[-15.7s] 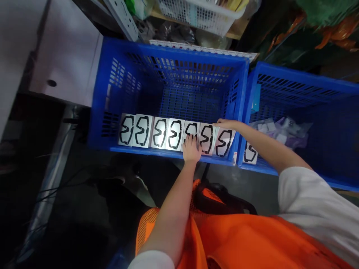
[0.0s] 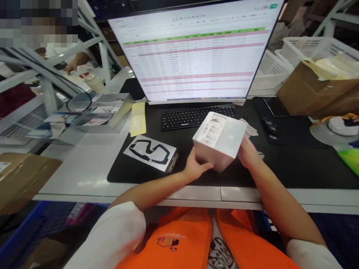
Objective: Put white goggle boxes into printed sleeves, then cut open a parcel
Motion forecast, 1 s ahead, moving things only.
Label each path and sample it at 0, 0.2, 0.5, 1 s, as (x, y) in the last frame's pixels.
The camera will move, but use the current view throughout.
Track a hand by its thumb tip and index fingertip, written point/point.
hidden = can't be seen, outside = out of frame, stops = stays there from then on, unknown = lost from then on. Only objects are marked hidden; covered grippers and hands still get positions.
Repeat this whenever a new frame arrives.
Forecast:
goggle box in printed sleeve: (220, 140) (229, 137) (234, 127) (150, 140)
left hand: (212, 164)/(202, 145) (212, 163)/(209, 144) (197, 154)/(193, 136) (110, 132)/(123, 128)
right hand: (238, 134)/(221, 135) (248, 138)/(224, 133) (247, 152)/(228, 138) (163, 154)/(160, 139)

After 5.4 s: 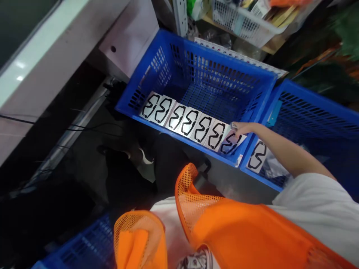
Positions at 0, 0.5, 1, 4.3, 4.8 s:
goggle box in printed sleeve: hidden (226, 161) (140, 204) (17, 197) (11, 188)

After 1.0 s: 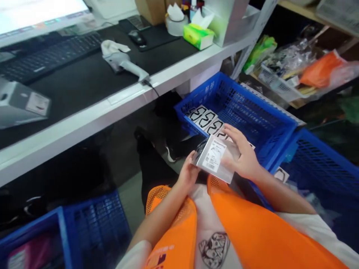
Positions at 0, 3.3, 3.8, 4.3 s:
goggle box in printed sleeve: (217, 158) (123, 136) (134, 128) (39, 35)
right hand: (217, 168)/(217, 134) (125, 132)/(129, 128) unknown

